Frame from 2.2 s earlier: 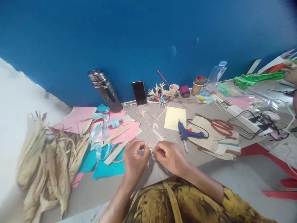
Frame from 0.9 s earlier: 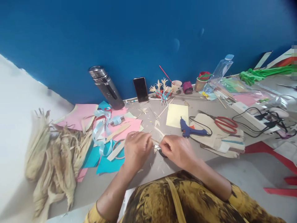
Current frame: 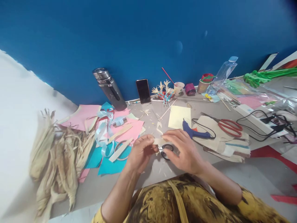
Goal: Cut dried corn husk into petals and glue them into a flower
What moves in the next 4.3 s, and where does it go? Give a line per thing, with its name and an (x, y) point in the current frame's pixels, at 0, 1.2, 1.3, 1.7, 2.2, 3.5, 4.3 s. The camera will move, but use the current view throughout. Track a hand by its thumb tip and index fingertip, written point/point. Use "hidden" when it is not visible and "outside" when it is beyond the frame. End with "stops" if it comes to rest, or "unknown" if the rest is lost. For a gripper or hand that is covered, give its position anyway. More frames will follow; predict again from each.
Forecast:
short corn husk petal piece: (158, 142) (155, 141) (154, 141) (158, 152) (154, 148) (160, 154) (140, 149)
left hand: (156, 139)/(153, 145) (156, 146)/(157, 152) (156, 146)/(157, 152) (152, 146)/(151, 150) (155, 149)/(154, 153) (156, 154)/(154, 160) (136, 150)/(133, 157)
right hand: (166, 146)/(162, 138) (157, 149)/(160, 158) (157, 150)/(160, 158) (166, 156)/(168, 161) (160, 152)/(161, 157) (164, 145)/(165, 146) (169, 153)/(169, 154)

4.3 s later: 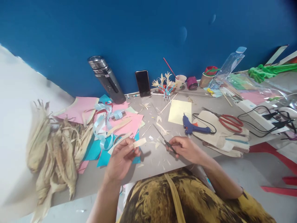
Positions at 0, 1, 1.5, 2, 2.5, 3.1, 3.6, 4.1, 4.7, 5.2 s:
black-handled scissors: (166, 142) (164, 137) (162, 137) (166, 133) (162, 152) (159, 151) (158, 153) (156, 154) (157, 156) (156, 158)
short corn husk petal piece: (139, 143) (149, 143) (143, 139) (150, 141) (150, 136) (149, 135) (148, 135) (147, 137) (142, 140) (142, 147)
left hand: (134, 144)/(131, 151) (150, 147)/(150, 146) (146, 142)/(145, 147) (154, 147)/(151, 152) (149, 143)/(148, 146) (142, 138)/(147, 146) (149, 143)/(149, 148) (150, 144)/(150, 147) (141, 142)/(141, 148) (143, 146)/(141, 150)
right hand: (168, 148)/(168, 149) (155, 154)/(162, 144) (163, 150)/(159, 148) (162, 144)/(161, 141) (167, 161)/(161, 162) (160, 162)/(161, 164) (160, 163)/(160, 165) (161, 165)/(160, 168) (160, 166)/(161, 169) (158, 172)/(161, 172)

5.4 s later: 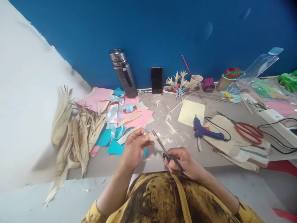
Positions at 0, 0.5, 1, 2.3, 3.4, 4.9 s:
black-handled scissors: (166, 152) (164, 151) (163, 152) (167, 151) (169, 158) (166, 161)
short corn husk petal piece: (151, 137) (148, 134) (148, 134) (157, 136) (153, 142) (150, 143)
left hand: (150, 136)/(147, 138) (147, 135)/(150, 137) (150, 135)/(151, 140) (157, 140)/(156, 143) (150, 141)/(146, 144) (148, 140)/(147, 143)
right hand: (165, 165)/(167, 166) (163, 164)/(168, 166) (162, 164)/(167, 166) (170, 162)/(167, 165) (174, 171)/(169, 172) (169, 173)/(168, 173)

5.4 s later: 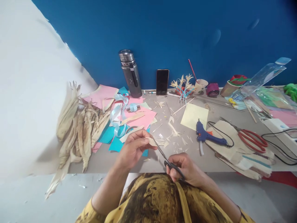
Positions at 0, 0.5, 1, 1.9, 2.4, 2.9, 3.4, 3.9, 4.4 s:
black-handled scissors: (167, 160) (168, 155) (187, 131) (181, 131) (167, 144) (168, 148) stops
short corn husk petal piece: (152, 142) (150, 137) (172, 136) (165, 136) (156, 130) (154, 128) (159, 117) (165, 110) (169, 116)
narrow curved corn husk strip: (173, 129) (173, 129) (173, 129) (173, 129) (173, 129) (173, 129) (174, 131) (177, 114) (175, 114)
left hand: (151, 141)/(149, 143) (149, 136)/(146, 139) (172, 139)/(168, 145) (165, 139)/(161, 143) (158, 135)/(153, 139) (155, 132)/(150, 136) (159, 121)/(155, 123) (168, 114)/(164, 118) (169, 121)/(167, 121)
right hand: (168, 175)/(169, 176) (168, 170)/(167, 170) (172, 138)/(175, 135) (172, 138)/(173, 138) (172, 150)/(171, 146) (177, 138)/(176, 141) (178, 127)/(177, 130) (178, 120)/(177, 122) (171, 124)/(171, 123)

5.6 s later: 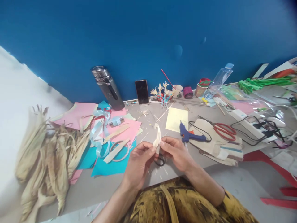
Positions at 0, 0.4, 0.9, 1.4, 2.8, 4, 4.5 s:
black-handled scissors: (159, 160) (159, 160) (159, 160) (159, 160) (159, 160) (158, 152) (156, 153)
short corn husk petal piece: (155, 143) (153, 141) (154, 142) (156, 143) (158, 144) (137, 140) (145, 134)
narrow curved corn husk strip: (158, 134) (159, 129) (159, 131) (161, 135) (165, 135) (137, 130) (145, 123)
left hand: (157, 147)/(153, 150) (153, 145)/(152, 149) (154, 147)/(153, 149) (154, 149)/(152, 152) (158, 146)/(155, 151) (138, 144)/(136, 149) (146, 138)/(145, 144)
right hand: (160, 141)/(160, 149) (158, 138)/(159, 142) (157, 141)/(158, 145) (156, 147)/(155, 148) (159, 145)/(158, 146) (161, 157)/(163, 156) (154, 158)/(154, 160)

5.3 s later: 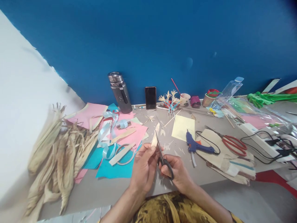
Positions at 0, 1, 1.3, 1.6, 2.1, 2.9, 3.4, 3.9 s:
black-handled scissors: (162, 159) (171, 178) (174, 179) (174, 179) (171, 173) (166, 145) (164, 148) (163, 151)
short corn husk petal piece: (155, 141) (144, 168) (145, 171) (145, 172) (144, 166) (153, 151) (155, 158) (146, 156)
narrow curved corn husk strip: (157, 129) (161, 165) (163, 168) (162, 169) hidden hidden hidden hidden
left hand: (154, 146)/(153, 151) (143, 171)/(139, 168) (147, 173)/(139, 171) (146, 173)/(139, 172) (144, 168)/(140, 169) (154, 154)/(151, 161) (153, 157)/(153, 157) (146, 152)/(144, 156)
right hand: (161, 167)/(162, 172) (182, 197)/(179, 193) (183, 199)/(184, 192) (182, 200)/(184, 193) (175, 192)/(174, 191) (153, 155)/(159, 148) (154, 160)/(159, 152) (158, 168)/(158, 163)

